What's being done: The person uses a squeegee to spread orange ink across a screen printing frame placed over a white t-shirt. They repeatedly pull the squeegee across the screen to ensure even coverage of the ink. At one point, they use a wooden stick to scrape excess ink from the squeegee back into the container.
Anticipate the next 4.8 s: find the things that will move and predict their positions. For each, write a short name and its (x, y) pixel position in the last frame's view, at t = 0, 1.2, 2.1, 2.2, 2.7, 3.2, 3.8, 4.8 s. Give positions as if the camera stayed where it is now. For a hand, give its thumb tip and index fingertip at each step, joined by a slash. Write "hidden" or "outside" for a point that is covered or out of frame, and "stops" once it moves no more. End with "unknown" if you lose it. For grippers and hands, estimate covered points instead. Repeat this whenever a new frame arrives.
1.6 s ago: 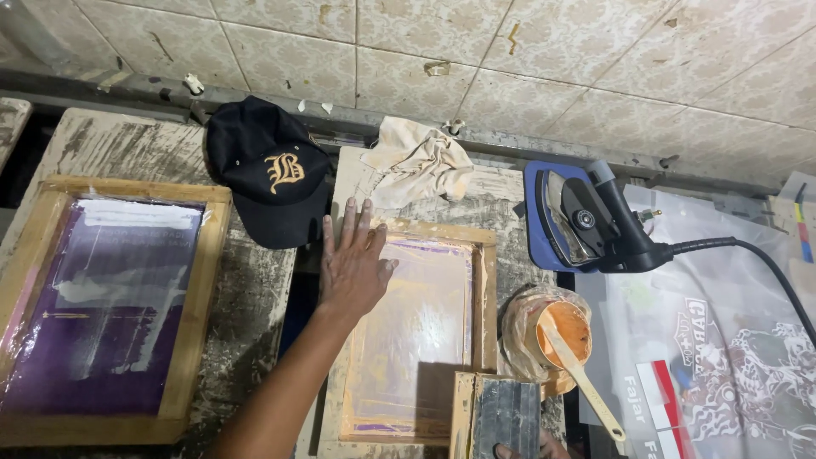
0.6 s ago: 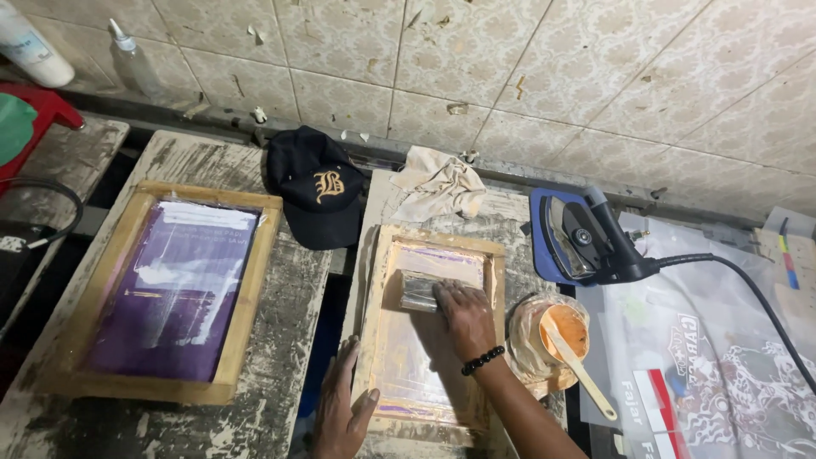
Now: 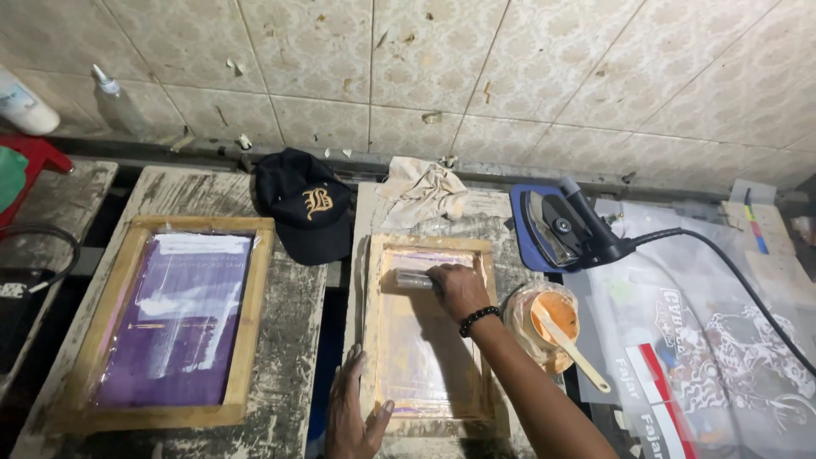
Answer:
metal-handled squeegee: (422, 279) (422, 300) (422, 281) (423, 291) (423, 301) (423, 279) (423, 309) (422, 357)
right hand: (437, 279)/(430, 281) (445, 305)/(427, 294) (441, 281)/(427, 274) (438, 292)/(428, 283) (431, 307)/(429, 291) (438, 286)/(431, 273) (430, 317)/(425, 301) (442, 345)/(441, 355)

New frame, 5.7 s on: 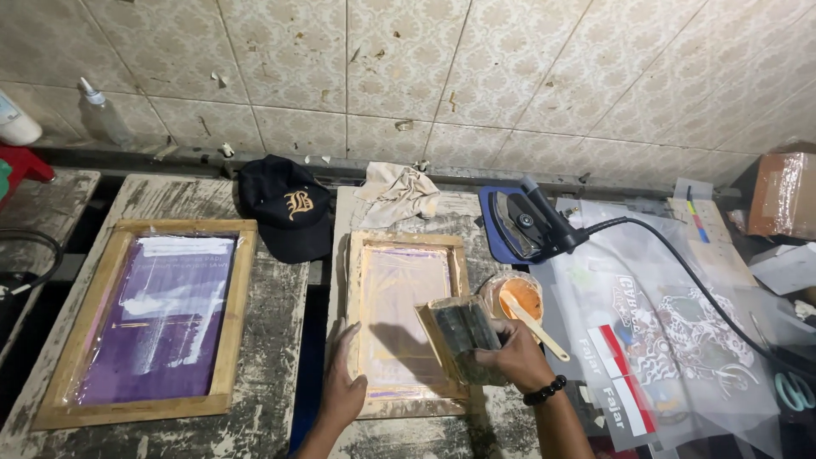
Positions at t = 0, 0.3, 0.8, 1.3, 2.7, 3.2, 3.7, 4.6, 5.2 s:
metal-handled squeegee: (459, 338) (465, 333) (484, 276) (464, 276) (404, 278) (406, 332) (408, 299) (404, 316) (402, 332)
wooden printing screen with orange ink: (409, 323) (410, 322) (417, 304) (416, 312) (408, 315) stops
left hand: (358, 382)/(360, 326) (360, 380)/(366, 334) (372, 350)/(352, 297) (370, 355)/(351, 303) (367, 375)/(356, 336) (368, 372)/(357, 336) (368, 381)/(359, 337) stops
right hand: (469, 356)/(466, 346) (473, 348)/(473, 339) (482, 302)/(487, 281) (463, 284)/(465, 278) (420, 279)/(410, 272) (425, 327)/(421, 333) (425, 294)/(411, 290) (414, 322)/(411, 306) (416, 328)/(412, 328)

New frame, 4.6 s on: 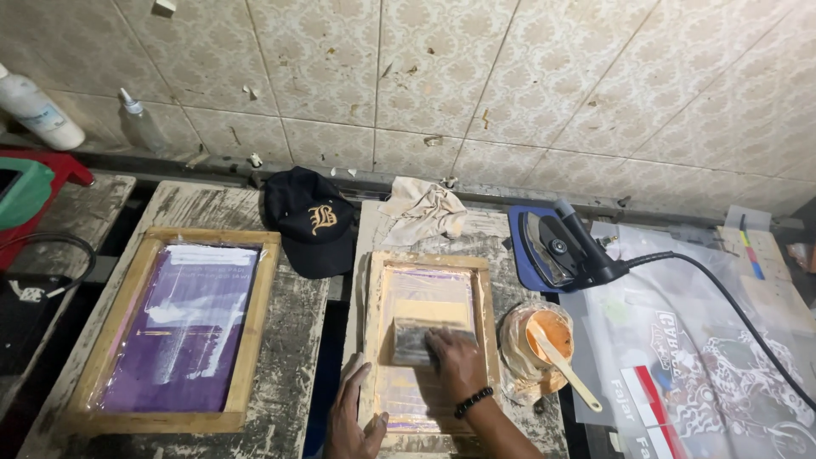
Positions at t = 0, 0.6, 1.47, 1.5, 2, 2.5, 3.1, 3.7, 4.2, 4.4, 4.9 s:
metal-handled squeegee: (422, 342) (418, 359) (421, 291) (421, 291) (423, 316) (427, 296) (419, 376) (463, 365) (490, 360) (502, 356) (511, 317)
wooden printing screen with orange ink: (428, 347) (427, 348) (429, 345) (429, 344) (429, 349) (430, 346) (428, 346) (429, 354) (429, 353) (430, 353) (441, 336)
left hand: (380, 413)/(371, 363) (380, 417)/(369, 366) (382, 412)/(369, 361) (382, 411)/(369, 360) (381, 410)/(369, 363) (381, 409)/(370, 364) (376, 405)/(368, 365) (382, 406)/(367, 360) (376, 410)/(382, 376) (377, 409)/(384, 386) (377, 378)/(386, 354)
right hand: (432, 350)/(430, 332) (433, 356)/(430, 355) (441, 290)/(432, 290) (439, 286)/(432, 290) (441, 307)/(428, 308) (448, 294)/(432, 291) (436, 374)/(429, 367) (479, 391)/(475, 379) (501, 381)/(500, 365) (504, 375)/(505, 361) (508, 331)/(510, 316)

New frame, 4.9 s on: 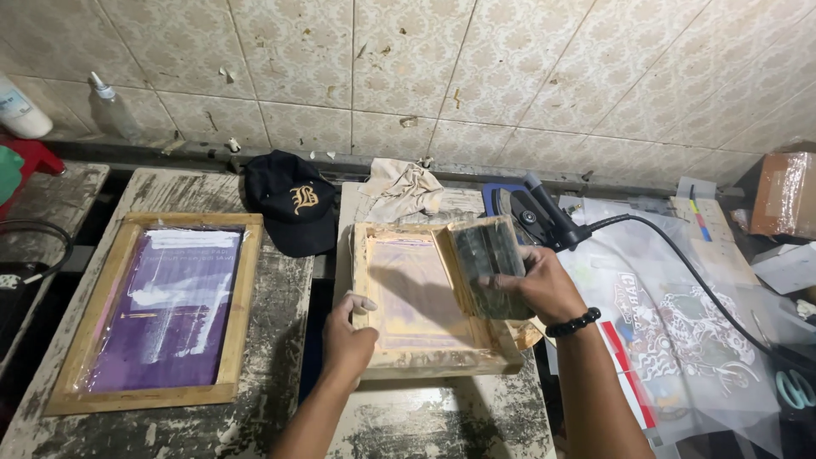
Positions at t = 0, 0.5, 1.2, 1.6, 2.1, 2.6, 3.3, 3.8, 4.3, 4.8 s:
metal-handled squeegee: (485, 269) (427, 319) (409, 351) (406, 314) (401, 255) (409, 277) (400, 273) (405, 285) (402, 271) (406, 282)
wooden printing screen with orange ink: (422, 297) (413, 313) stops
left hand: (364, 340)/(371, 316) (370, 371)/(367, 361) (360, 366)/(365, 352) (359, 364)/(365, 348) (359, 367)/(365, 351) (365, 359)/(368, 351) (367, 359)/(368, 351) (368, 363)/(369, 349) stops
right hand: (482, 281)/(484, 268) (443, 330)/(440, 315) (427, 352)/(416, 339) (423, 318)/(414, 304) (416, 264)/(415, 247) (420, 283)/(413, 269) (417, 273)/(408, 269) (414, 287)/(410, 279) (417, 271)/(411, 270) (418, 282)/(412, 273)

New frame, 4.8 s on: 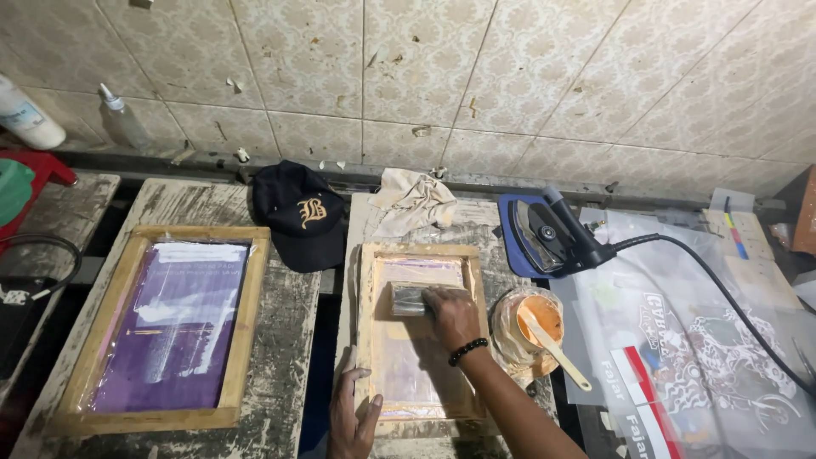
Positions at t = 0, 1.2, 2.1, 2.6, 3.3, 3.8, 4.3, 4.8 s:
metal-handled squeegee: (416, 300) (415, 335) (414, 298) (411, 274) (413, 303) (410, 375) (463, 333) (471, 337)
right hand: (428, 301)/(422, 291) (416, 353)/(418, 323) (425, 298)/(420, 290) (432, 275)/(421, 273) (435, 301)/(428, 305) (434, 371)/(432, 373) (464, 332)/(481, 314) (476, 334)/(482, 316)

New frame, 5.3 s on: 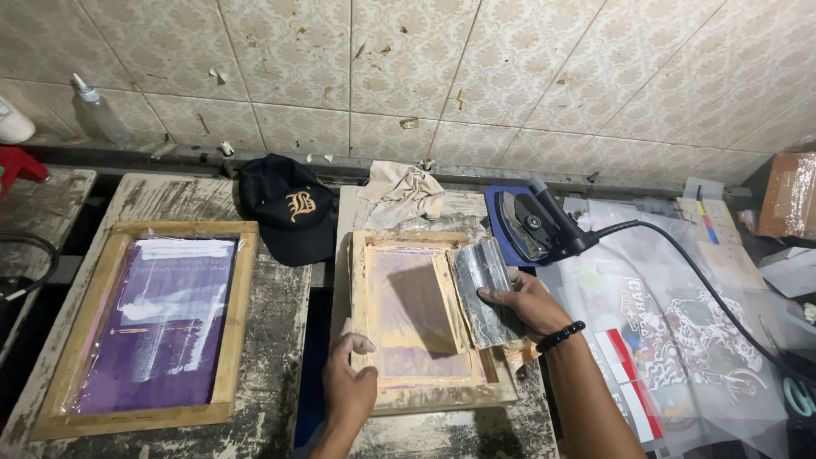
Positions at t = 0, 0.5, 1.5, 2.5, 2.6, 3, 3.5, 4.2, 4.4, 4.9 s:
metal-handled squeegee: (478, 295) (474, 271) (404, 308) (403, 298) (404, 320) (402, 285) (403, 293) (400, 324) (408, 311) (404, 287)
left hand: (368, 374)/(369, 357) (371, 370)/(369, 349) (366, 382)/(370, 380) (370, 390)/(370, 380) (370, 389)/(368, 381) (371, 389)/(370, 382) (370, 393)/(369, 384) (373, 385)/(367, 370) (371, 397)/(365, 373) (373, 395)/(365, 373)
right hand: (481, 293)/(490, 284) (476, 269)/(477, 254) (413, 332)/(403, 300) (404, 312)/(405, 294) (411, 333)/(405, 312) (412, 283)/(402, 278) (410, 296)/(403, 284) (406, 323)/(401, 313) (420, 308)/(411, 302) (419, 278)/(410, 279)

